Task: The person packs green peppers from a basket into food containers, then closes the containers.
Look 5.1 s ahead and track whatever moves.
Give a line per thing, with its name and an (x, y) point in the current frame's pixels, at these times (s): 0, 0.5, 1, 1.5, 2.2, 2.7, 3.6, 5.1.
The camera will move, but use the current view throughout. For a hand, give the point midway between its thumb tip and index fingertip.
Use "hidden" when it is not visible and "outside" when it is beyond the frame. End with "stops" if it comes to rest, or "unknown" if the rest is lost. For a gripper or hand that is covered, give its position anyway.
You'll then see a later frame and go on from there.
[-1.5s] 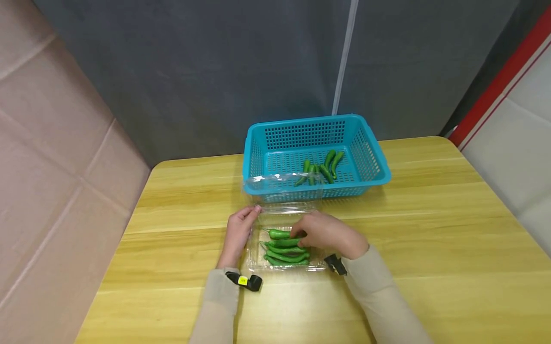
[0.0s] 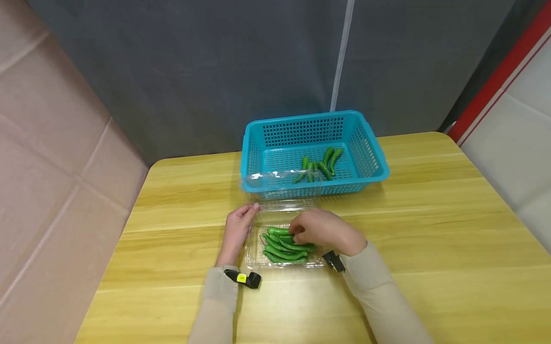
right hand: (292, 240) (290, 229) (305, 213) (328, 197) (342, 163) (335, 158) (324, 164) (333, 167)

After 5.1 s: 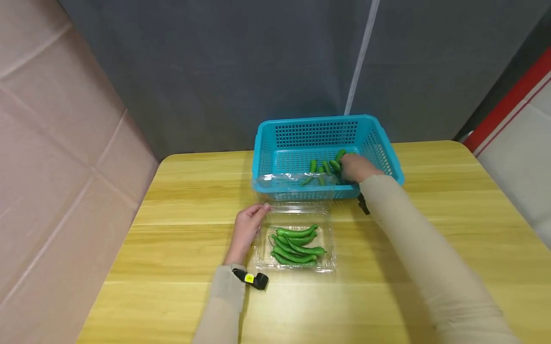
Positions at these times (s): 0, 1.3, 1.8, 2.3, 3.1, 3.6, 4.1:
pair of green peppers: (332, 168) (341, 148) (345, 141) (338, 156) (322, 189) (309, 203) (302, 216)
right hand: (345, 170) (352, 150) (355, 146) (347, 161) (330, 195) (318, 209) (311, 218)

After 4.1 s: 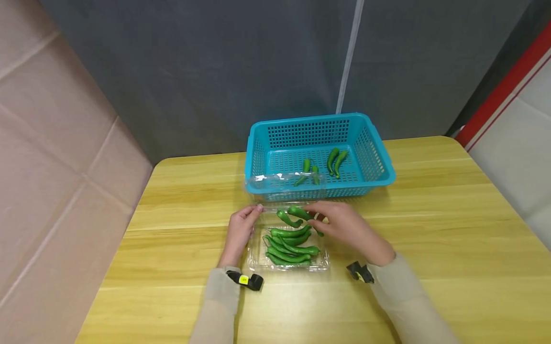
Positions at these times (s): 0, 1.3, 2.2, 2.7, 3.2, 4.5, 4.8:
right hand: (305, 218) (300, 225) (300, 223) (299, 226) (299, 223) (322, 198) (329, 193)

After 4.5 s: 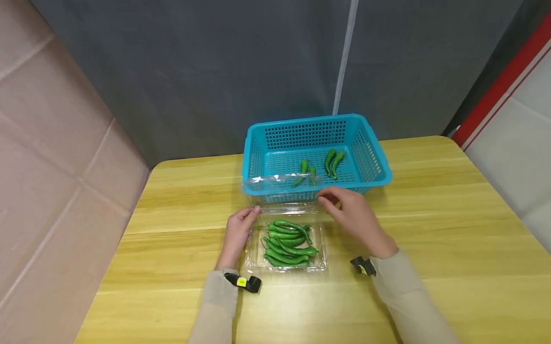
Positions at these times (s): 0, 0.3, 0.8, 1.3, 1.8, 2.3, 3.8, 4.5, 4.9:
right hand: (319, 199) (326, 194) (337, 181) (340, 177) (332, 167) (333, 165) (335, 174) (337, 183) (339, 181)

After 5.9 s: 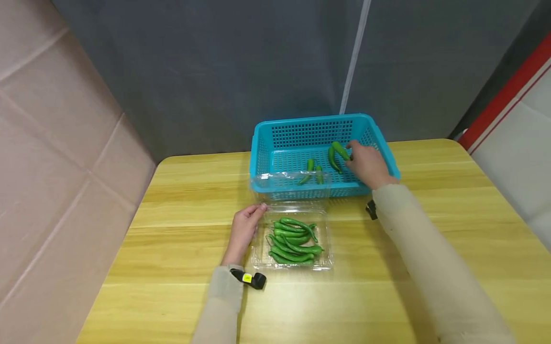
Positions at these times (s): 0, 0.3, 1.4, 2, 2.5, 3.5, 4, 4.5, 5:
thick green pepper: (342, 152) (338, 149) (337, 157) (338, 162) (338, 166) (312, 196) (293, 216) (289, 220) (287, 225)
right hand: (349, 155) (346, 156) (345, 171) (347, 177) (346, 180) (324, 207) (306, 225) (300, 230) (297, 233)

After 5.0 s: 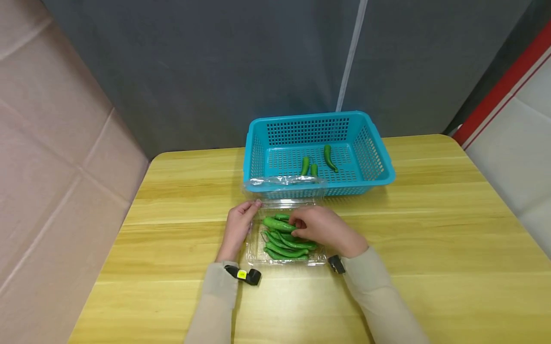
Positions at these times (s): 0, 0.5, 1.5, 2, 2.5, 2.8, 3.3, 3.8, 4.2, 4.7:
right hand: (291, 234) (289, 233) (287, 232) (286, 229) (290, 223) (294, 218) (303, 211) (319, 207) (329, 201) (333, 191)

